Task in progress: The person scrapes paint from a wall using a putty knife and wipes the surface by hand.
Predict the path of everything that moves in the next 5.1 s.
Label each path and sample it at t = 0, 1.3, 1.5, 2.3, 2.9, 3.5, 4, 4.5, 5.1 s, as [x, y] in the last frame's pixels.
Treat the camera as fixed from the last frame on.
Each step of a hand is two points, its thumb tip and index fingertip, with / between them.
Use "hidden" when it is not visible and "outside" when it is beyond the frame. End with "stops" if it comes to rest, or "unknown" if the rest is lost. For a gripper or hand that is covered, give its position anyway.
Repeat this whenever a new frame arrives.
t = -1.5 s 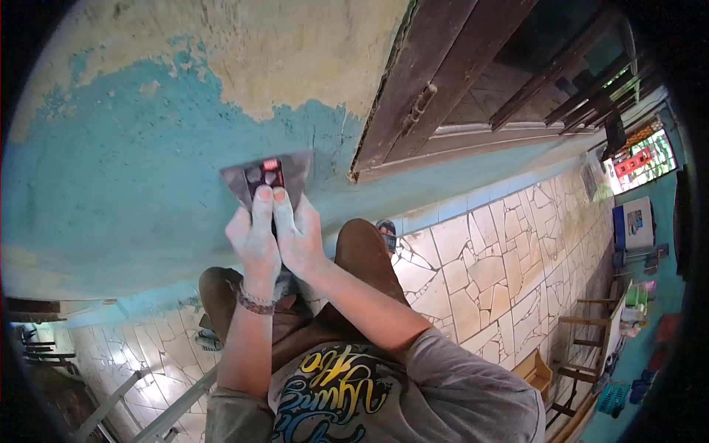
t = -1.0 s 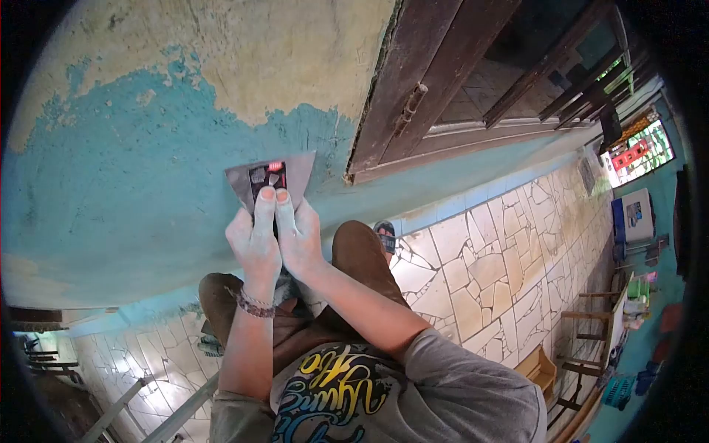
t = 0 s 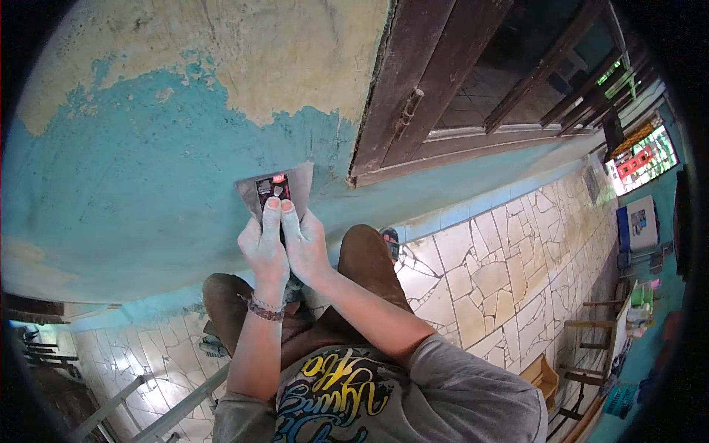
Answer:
wide putty knife with green handle: [278, 200] [280, 198] [281, 196] [282, 196] [281, 203] [274, 210] [273, 206] [240, 188] [334, 258]
left hand: [271, 203]/[280, 208] [271, 200]/[278, 201] [274, 198]/[282, 203] [276, 196]/[282, 206] [275, 202]/[287, 209] [266, 210]/[281, 214] [263, 205]/[281, 212] [227, 190]/[253, 189] [313, 240]/[314, 258]
right hand: [286, 203]/[275, 207] [287, 202]/[273, 207] [290, 202]/[277, 207] [290, 199]/[279, 203] [291, 205]/[281, 211] [282, 212]/[280, 216] [280, 207]/[277, 211] [248, 189]/[247, 186] [335, 295]/[329, 290]

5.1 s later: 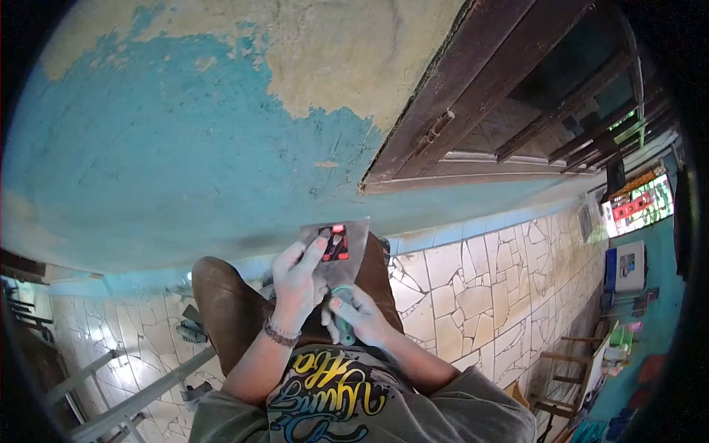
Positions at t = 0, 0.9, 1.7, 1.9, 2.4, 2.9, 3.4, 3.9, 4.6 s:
wide putty knife with green handle: [338, 261] [352, 223] [351, 201] [349, 200] [346, 201] [348, 200] [353, 195] [346, 205] [347, 198]
left hand: [320, 241]/[318, 260] [343, 222]/[344, 203] [338, 181]/[337, 208] [337, 180]/[334, 206] [338, 182]/[334, 205] [336, 180]/[338, 208] [343, 176]/[343, 201] [337, 186]/[336, 209] [337, 177]/[335, 207]
right hand: [334, 299]/[327, 293] [337, 277]/[355, 243] [344, 213]/[332, 216] [341, 214]/[331, 216] [338, 212]/[329, 212] [339, 212]/[335, 209] [343, 214]/[338, 212] [338, 217]/[329, 217] [338, 211]/[330, 214]

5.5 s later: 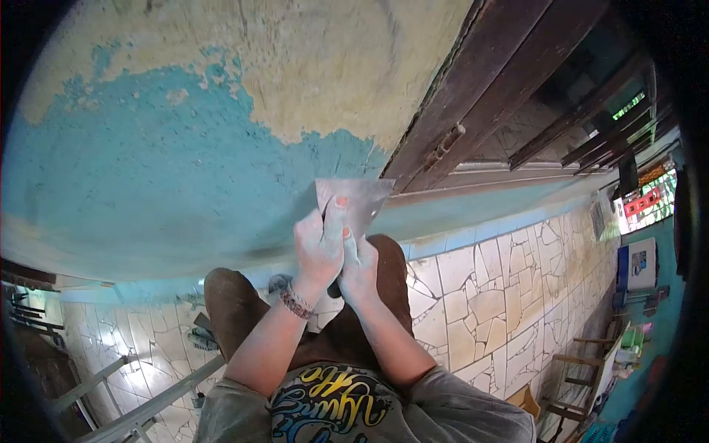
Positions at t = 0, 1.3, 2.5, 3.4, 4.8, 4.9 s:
left hand: [342, 207]/[343, 214] [339, 189]/[338, 220] [341, 197]/[337, 228] [350, 210]/[344, 208] [354, 201]/[351, 219] [352, 197]/[351, 216]

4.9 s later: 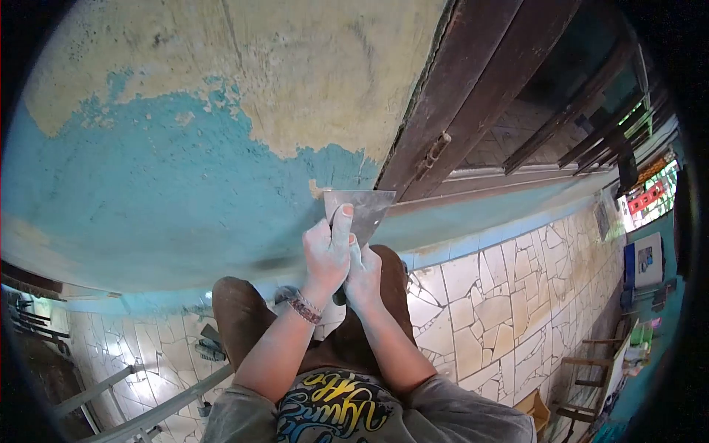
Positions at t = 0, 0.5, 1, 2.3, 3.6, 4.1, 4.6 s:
wide putty knife with green handle: [356, 227] [354, 224] [358, 217] [361, 214] [366, 201] [366, 205] [371, 185]
left hand: [348, 207]/[348, 225] [348, 210]/[349, 231] [351, 206]/[350, 222] [355, 191]/[353, 213] [358, 203]/[352, 172] [360, 188]/[358, 199] [372, 168]/[357, 195]
right hand: [350, 236]/[339, 238] [349, 237]/[338, 237] [350, 229]/[339, 235] [354, 221]/[344, 225] [356, 216]/[349, 217] [361, 218]/[343, 223] [361, 202]/[347, 217]

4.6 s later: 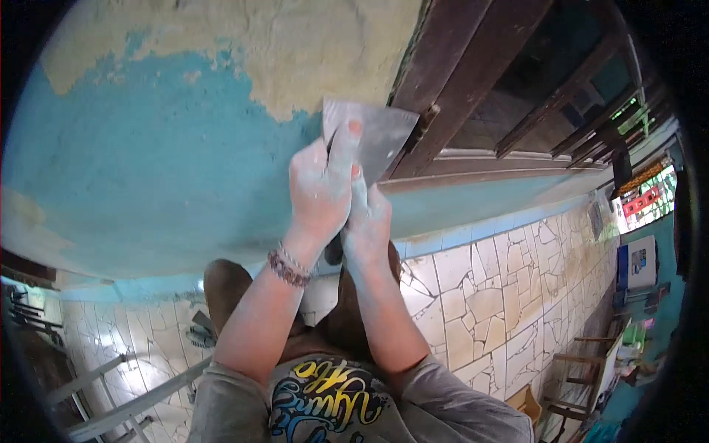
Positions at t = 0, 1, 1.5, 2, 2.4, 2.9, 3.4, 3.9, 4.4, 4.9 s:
wide putty knife with green handle: [362, 153] [351, 191] [353, 193] [354, 183] [354, 187] [351, 182] [353, 178] [354, 185] [355, 175] [362, 163]
left hand: [363, 133]/[349, 162] [338, 170]/[344, 200] [341, 169]/[350, 193] [344, 165]/[349, 190] [344, 165]/[350, 194] [343, 167]/[341, 196] [347, 165]/[342, 193] [348, 166]/[351, 174] [349, 161]/[348, 189] [354, 155]/[359, 158]
right hand: [352, 169]/[339, 186] [344, 202]/[341, 195] [345, 202]/[342, 197] [345, 195]/[341, 193] [345, 194]/[343, 189] [341, 196]/[336, 198] [342, 194]/[335, 204] [352, 186]/[335, 200] [350, 185]/[335, 206] [351, 181]/[339, 195]

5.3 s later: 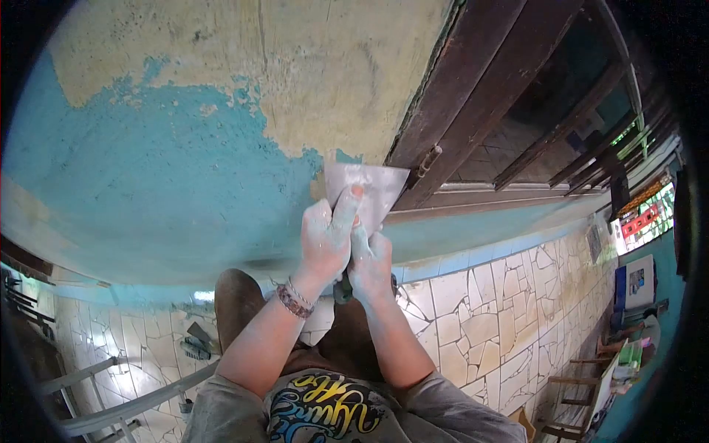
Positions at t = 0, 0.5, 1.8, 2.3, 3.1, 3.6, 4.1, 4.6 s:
wide putty knife with green handle: [362, 206] [366, 195] [355, 209] [361, 194] [348, 219] [349, 205] [350, 213] [353, 204]
left hand: [352, 191]/[359, 202] [360, 178]/[357, 212] [351, 198]/[347, 229] [354, 186]/[354, 207] [342, 207]/[342, 226] [342, 210]/[340, 190] [342, 203]/[342, 189] [344, 192]/[346, 217]
right hand: [355, 215]/[340, 246] [358, 210]/[345, 241] [348, 220]/[333, 234] [350, 212]/[334, 231] [343, 227]/[329, 242] [340, 223]/[331, 232] [341, 224]/[330, 237] [345, 219]/[330, 238]

